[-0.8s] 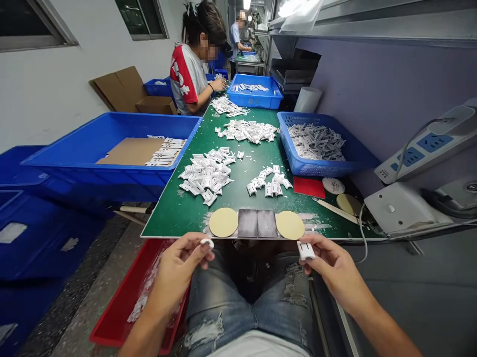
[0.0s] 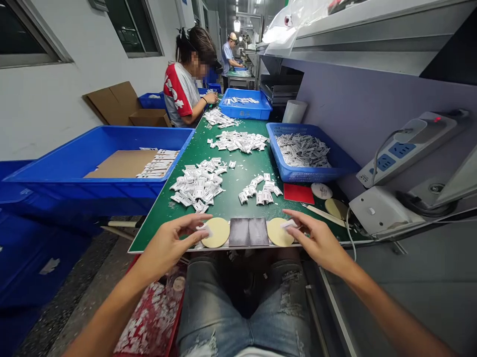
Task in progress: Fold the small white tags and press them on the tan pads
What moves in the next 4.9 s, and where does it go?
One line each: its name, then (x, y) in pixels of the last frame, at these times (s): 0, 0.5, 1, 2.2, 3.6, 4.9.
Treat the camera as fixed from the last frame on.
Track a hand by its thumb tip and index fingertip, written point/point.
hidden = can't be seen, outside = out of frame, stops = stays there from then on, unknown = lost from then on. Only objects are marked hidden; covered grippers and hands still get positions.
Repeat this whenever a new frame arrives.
small white tag: (204, 230) (212, 226) (214, 224) hidden hidden hidden
small white tag: (288, 225) (282, 226) (287, 214) hidden hidden hidden
small white tag: hidden hidden hidden (197, 155) (212, 236) (215, 235)
left hand: (207, 232)/(210, 221) (217, 220)/(215, 220) (219, 223)/(216, 224) (191, 149)/(198, 149) (211, 235)/(215, 234) (217, 233)/(217, 231)
right hand: (289, 228)/(282, 216) (281, 218)/(279, 220) (284, 218)/(281, 220) (228, 167)/(229, 162) (289, 231)/(281, 229) (284, 229)/(277, 225)

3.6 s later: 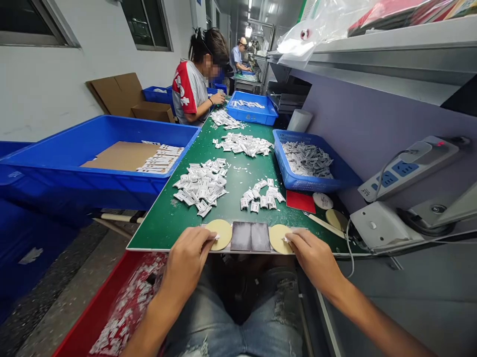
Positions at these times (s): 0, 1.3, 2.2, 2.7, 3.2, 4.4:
small white tag: (215, 236) (218, 235) (218, 240) (221, 277) (197, 252) (218, 226)
small white tag: (287, 239) (287, 235) (282, 241) (284, 253) (299, 253) (279, 234)
left hand: (215, 235)/(218, 235) (221, 234)/(220, 232) (216, 233)/(220, 233) (222, 271)/(223, 265) (194, 240)/(198, 235) (224, 216)/(221, 208)
right hand: (292, 237)/(284, 234) (287, 235)/(281, 230) (286, 238)/(281, 236) (291, 253)/(281, 248) (295, 254)/(293, 253) (285, 229)/(283, 226)

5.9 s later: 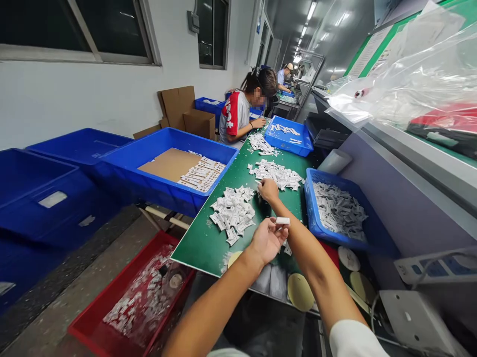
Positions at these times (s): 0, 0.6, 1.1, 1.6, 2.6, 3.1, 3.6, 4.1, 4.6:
small white tag: (282, 221) (257, 215) (244, 230) (245, 275) (243, 268) (242, 282) (242, 292) (245, 273) (245, 266)
small white tag: (259, 183) (330, 286) (328, 304) (300, 294) (306, 297) (301, 313) (303, 316) (330, 313) (315, 297)
left hand: (275, 221)/(273, 220) (260, 219)/(264, 213) (250, 233)/(252, 223) (244, 270)/(248, 271) (240, 272)/(246, 265) (243, 269)/(247, 270) (240, 285)/(241, 288) (245, 270)/(245, 263) (249, 271)/(249, 258)
right hand: (258, 183)/(260, 181) (324, 285)/(317, 271) (327, 312)/(320, 294) (306, 293)/(301, 293) (310, 308)/(303, 296) (307, 301)/(298, 297) (311, 317)/(301, 308) (336, 312)/(325, 305) (316, 303)/(311, 290)

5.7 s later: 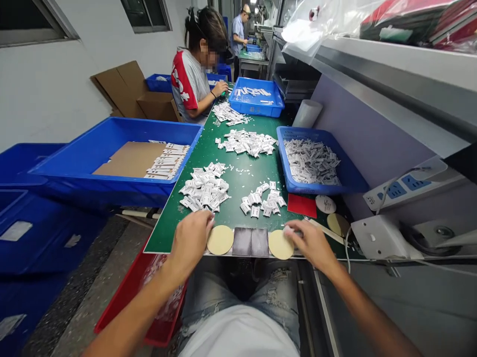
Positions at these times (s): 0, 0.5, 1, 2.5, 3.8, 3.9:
small white tag: (288, 231) (264, 205) hidden hidden hidden hidden
small white tag: hidden hidden hidden (221, 226) (221, 238) (219, 237)
small white tag: hidden hidden hidden (275, 231) (280, 244) (281, 243)
left hand: (219, 223)/(219, 222) (238, 190)/(239, 185) (231, 179)/(229, 173) (215, 239)/(217, 241) stops
right hand: (288, 228)/(286, 226) (261, 204)/(256, 198) (216, 161)/(217, 156) (282, 245)/(279, 247) stops

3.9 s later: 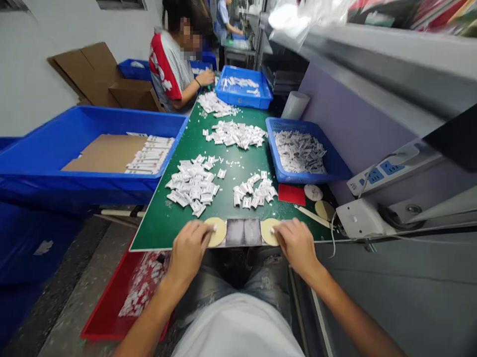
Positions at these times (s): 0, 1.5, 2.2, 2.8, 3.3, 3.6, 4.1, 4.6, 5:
small white tag: (212, 229) (212, 235) (208, 228) (236, 188) hidden hidden hidden hidden hidden
small white tag: (274, 230) (278, 234) (276, 228) (249, 200) hidden hidden hidden hidden hidden
small white tag: hidden hidden hidden hidden (207, 182) (176, 234) (195, 229) (210, 225) (212, 227)
small white tag: hidden hidden hidden hidden hidden (211, 158) (265, 193) (269, 228) (270, 227)
left hand: (211, 231)/(213, 232) (216, 235)/(216, 229) (211, 220)/(210, 218) (239, 190)/(239, 185) (217, 174)/(218, 171) (173, 227)/(183, 216) (229, 206)/(234, 195) (211, 228)/(218, 213) (210, 233)/(213, 234)
right hand: (277, 231)/(275, 233) (276, 236)/(274, 233) (277, 218)/(276, 218) (251, 198)/(249, 196) (223, 161)/(218, 153) (208, 158)/(209, 158) (268, 195)/(265, 187) (275, 230)/(269, 227) (276, 231)/(274, 235)

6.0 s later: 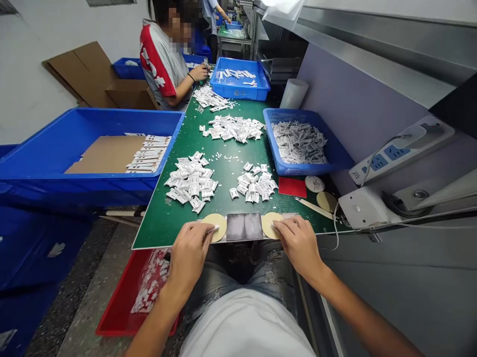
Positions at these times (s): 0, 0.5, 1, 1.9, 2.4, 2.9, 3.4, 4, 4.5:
small white tag: (215, 228) (218, 212) (203, 249) (195, 232) (211, 224) (210, 223) (235, 192) hidden hidden
small white tag: (274, 226) (270, 212) (280, 246) (277, 223) (283, 204) (276, 225) (254, 197) hidden hidden
left hand: (213, 232)/(216, 230) (212, 230)/(214, 231) (205, 247)/(204, 247) (206, 228)/(207, 218) (215, 226)/(215, 224) (213, 219)/(213, 216) (240, 197)/(238, 194) (216, 162)/(215, 160) (169, 237)/(170, 224)
right hand: (278, 229)/(273, 226) (277, 228)/(276, 231) (287, 244)/(282, 241) (278, 220)/(272, 215) (277, 214)/(274, 214) (276, 214)/(274, 214) (256, 201)/(254, 199) (218, 154)/(210, 146) (210, 149)/(207, 145)

